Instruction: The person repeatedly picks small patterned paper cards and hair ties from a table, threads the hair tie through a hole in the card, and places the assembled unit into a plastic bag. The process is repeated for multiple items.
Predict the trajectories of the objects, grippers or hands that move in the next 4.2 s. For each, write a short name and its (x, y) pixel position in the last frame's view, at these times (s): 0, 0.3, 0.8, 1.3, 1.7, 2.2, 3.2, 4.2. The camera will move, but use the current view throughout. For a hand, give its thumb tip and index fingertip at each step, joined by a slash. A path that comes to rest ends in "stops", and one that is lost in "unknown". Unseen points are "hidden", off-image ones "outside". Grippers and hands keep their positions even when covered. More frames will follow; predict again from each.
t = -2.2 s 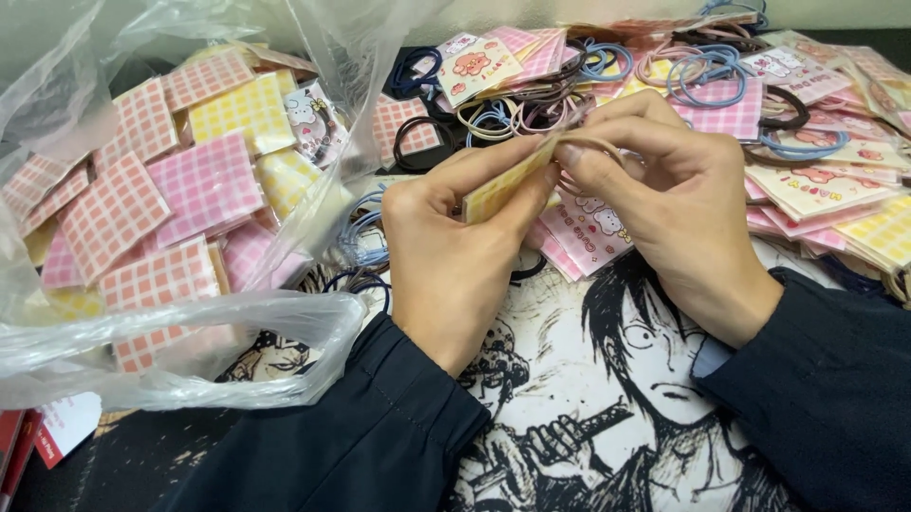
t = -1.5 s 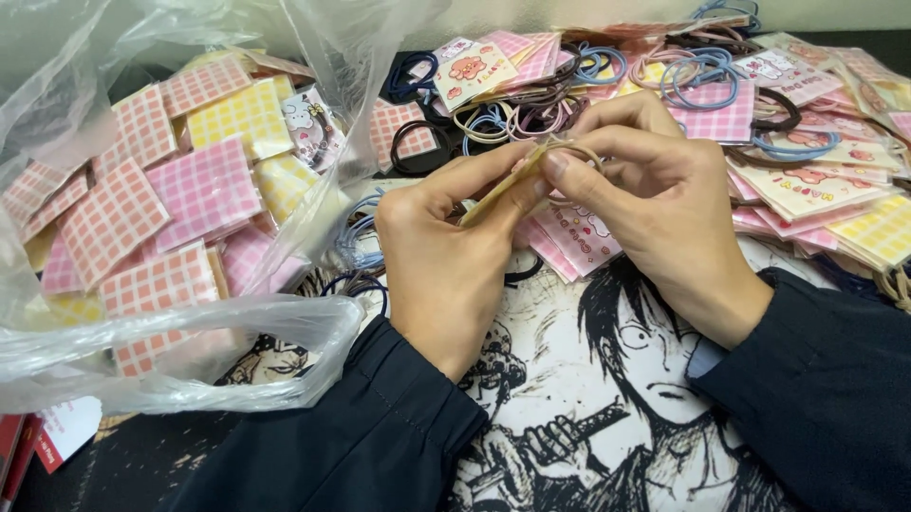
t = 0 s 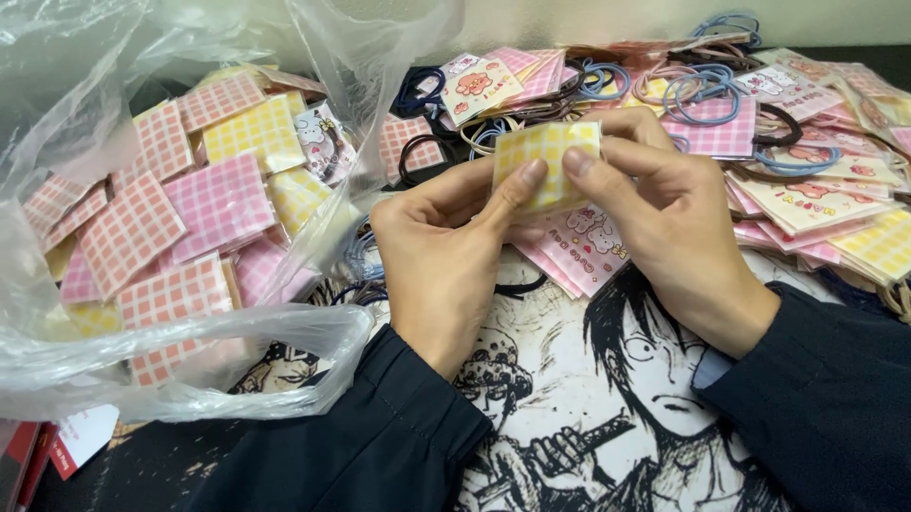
yellow checkered card packet: (547, 166) (535, 159) (548, 152) (550, 167) (537, 165) (566, 174) (571, 203) (571, 199)
left hand: (537, 171)/(528, 147) (527, 160)/(519, 142) (515, 146)/(504, 129) (522, 158)/(514, 142) (511, 157)/(500, 146) (576, 198)/(543, 144) (580, 190)/(577, 168) (588, 194)/(580, 172)
right hand: (573, 161)/(545, 152) (555, 182)/(527, 149) (569, 162)/(532, 164) (547, 199)/(521, 174) (550, 195)/(527, 144) (619, 143)/(626, 72) (590, 153)/(568, 155) (577, 168)/(568, 162)

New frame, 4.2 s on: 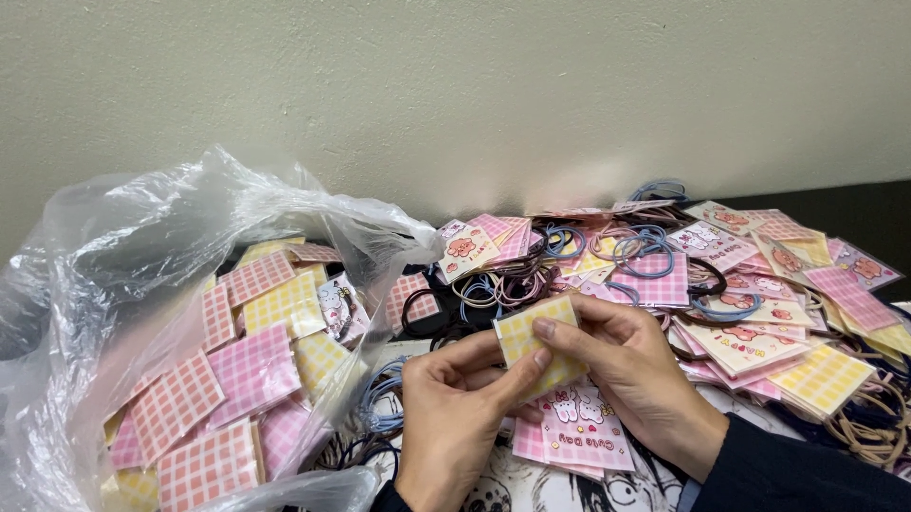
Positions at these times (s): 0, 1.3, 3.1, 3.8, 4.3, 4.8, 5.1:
yellow checkered card packet: (542, 347) (509, 339) (248, 345) stops
red checkered card packet with bunny print: (585, 425) (585, 425) (585, 425) (585, 425) (585, 425) (585, 425) (584, 386)
left hand: (546, 358)/(542, 333) (497, 330)/(501, 314) (462, 305)/(510, 318) (464, 308)/(511, 322) stops

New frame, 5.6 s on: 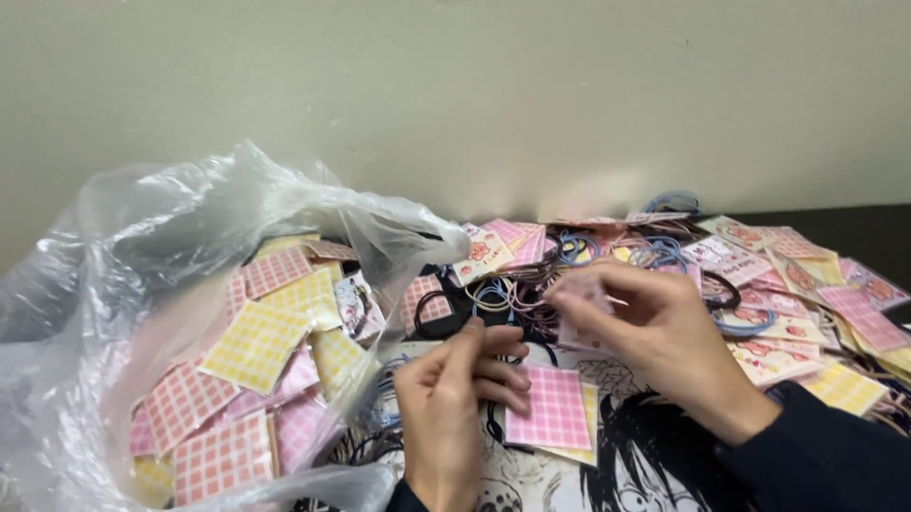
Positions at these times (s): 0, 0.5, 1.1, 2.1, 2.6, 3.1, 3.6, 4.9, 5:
red checkered card packet with bunny print: (584, 313) (581, 335) (526, 328) (508, 346) (514, 343) (536, 359) (493, 352) (448, 346) (447, 345)
left hand: (482, 322)/(525, 337) (569, 358)/(573, 329) (527, 341)/(534, 342) (529, 343)/(542, 362) (539, 351)/(552, 383) (540, 357)/(541, 328) (529, 347)/(519, 310) (478, 318)/(480, 311) (477, 318)/(479, 310)
right hand: (565, 313)/(546, 298) (575, 312)/(535, 343) (571, 322)/(549, 294) (532, 345)/(526, 319) (539, 338)/(537, 323) (550, 324)/(550, 313) (549, 330)/(541, 314) (556, 317)/(550, 315) (560, 313)/(549, 317)

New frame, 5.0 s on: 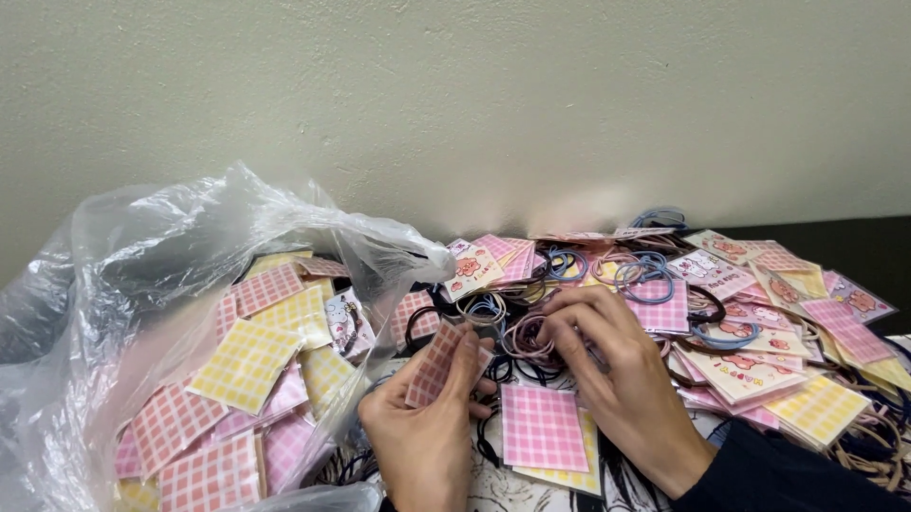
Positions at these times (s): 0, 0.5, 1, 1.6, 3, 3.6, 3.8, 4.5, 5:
red checkered card packet with bunny print: (440, 364) (439, 364) (442, 363) (445, 362) (444, 361) (444, 360) (447, 360) (445, 361) (478, 373)
pink hair tie: (531, 336) (531, 333) (539, 320) (557, 357) (531, 400) (533, 418) (554, 421) (491, 465) (511, 403)
left hand: (470, 336)/(472, 328) (469, 333)/(471, 325) (473, 335)/(475, 330) (473, 339)/(474, 329) (472, 333)/(475, 327) (471, 332)/(477, 332) (474, 336)/(478, 333) (473, 333)/(480, 335) (514, 357)/(511, 339)
right hand: (551, 331)/(541, 334) (554, 350)/(547, 333) (549, 341)/(550, 327) (562, 334)/(543, 328) (524, 382)/(521, 367) (519, 409)/(529, 386) (545, 414)/(557, 398) (508, 438)/(502, 420) (519, 384)/(520, 361)

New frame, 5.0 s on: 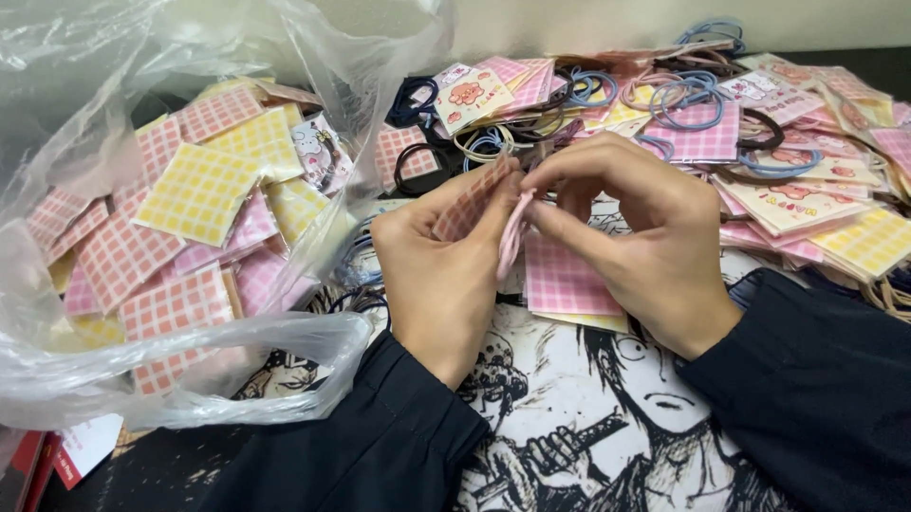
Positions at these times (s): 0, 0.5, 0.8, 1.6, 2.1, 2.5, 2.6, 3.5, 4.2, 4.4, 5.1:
red checkered card packet with bunny print: (474, 202) (488, 211) (492, 207) (485, 199) (485, 199) (503, 201) (507, 203) (521, 165) (547, 165) (555, 158) (536, 155)
pink hair tie: (514, 232) (536, 192) (546, 190) (567, 183) (551, 168) (579, 183) (577, 186) (588, 149) hidden hidden hidden
left hand: (520, 180)/(517, 160) (538, 188)/(532, 156) (535, 187)/(532, 159) (537, 188)/(528, 159) (538, 185)/(528, 157) (549, 197)/(548, 172) (558, 202)/(555, 173) (516, 170)/(521, 164) (537, 177)/(540, 157) (534, 173)/(537, 146) (501, 176)/(499, 161)
right hand: (525, 209)/(529, 179) (542, 176)/(550, 159) (544, 176)/(547, 157) (605, 133)/(544, 188) (567, 170)/(528, 176) (533, 201)/(533, 197) (535, 202)/(529, 202) (563, 170)/(544, 176) (550, 173)/(525, 182) (566, 155)/(538, 182) (550, 175)/(533, 147)

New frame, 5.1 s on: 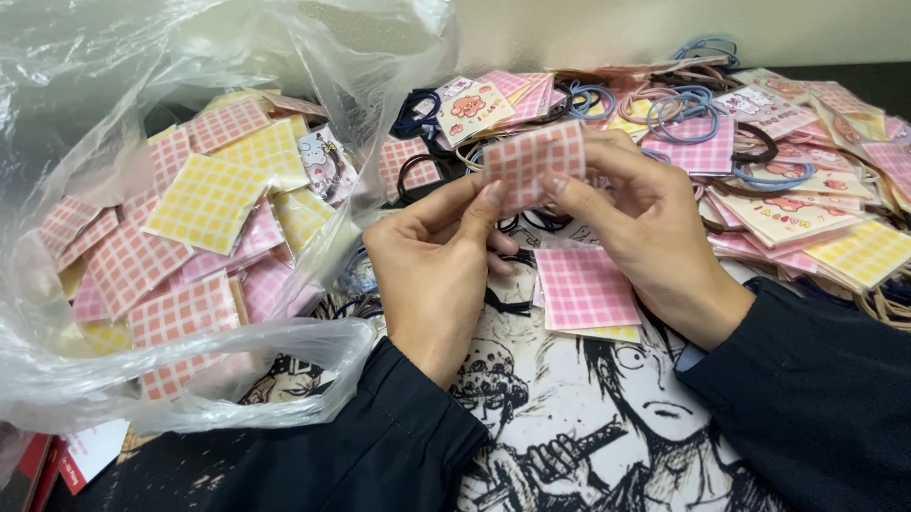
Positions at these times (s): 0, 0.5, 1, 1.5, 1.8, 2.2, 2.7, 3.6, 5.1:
red checkered card packet with bunny print: (535, 166) (543, 156) (547, 203) (548, 201) (545, 200) (541, 192) (567, 195) (569, 198) (524, 196)
left hand: (501, 187)/(499, 172) (535, 193)/(516, 168) (555, 199)/(561, 187) (536, 185)/(557, 194) (534, 184)/(552, 189) (531, 182)/(552, 185) (558, 189)/(563, 185) (556, 197)/(563, 188) (546, 180)/(545, 181)
right hand: (549, 186)/(532, 159) (590, 158)/(596, 109) (575, 170)/(568, 137) (583, 159)/(565, 144) (585, 157)/(565, 144) (621, 118)/(571, 149) (591, 155)/(574, 156) (578, 172)/(562, 171) (565, 184)/(555, 170)

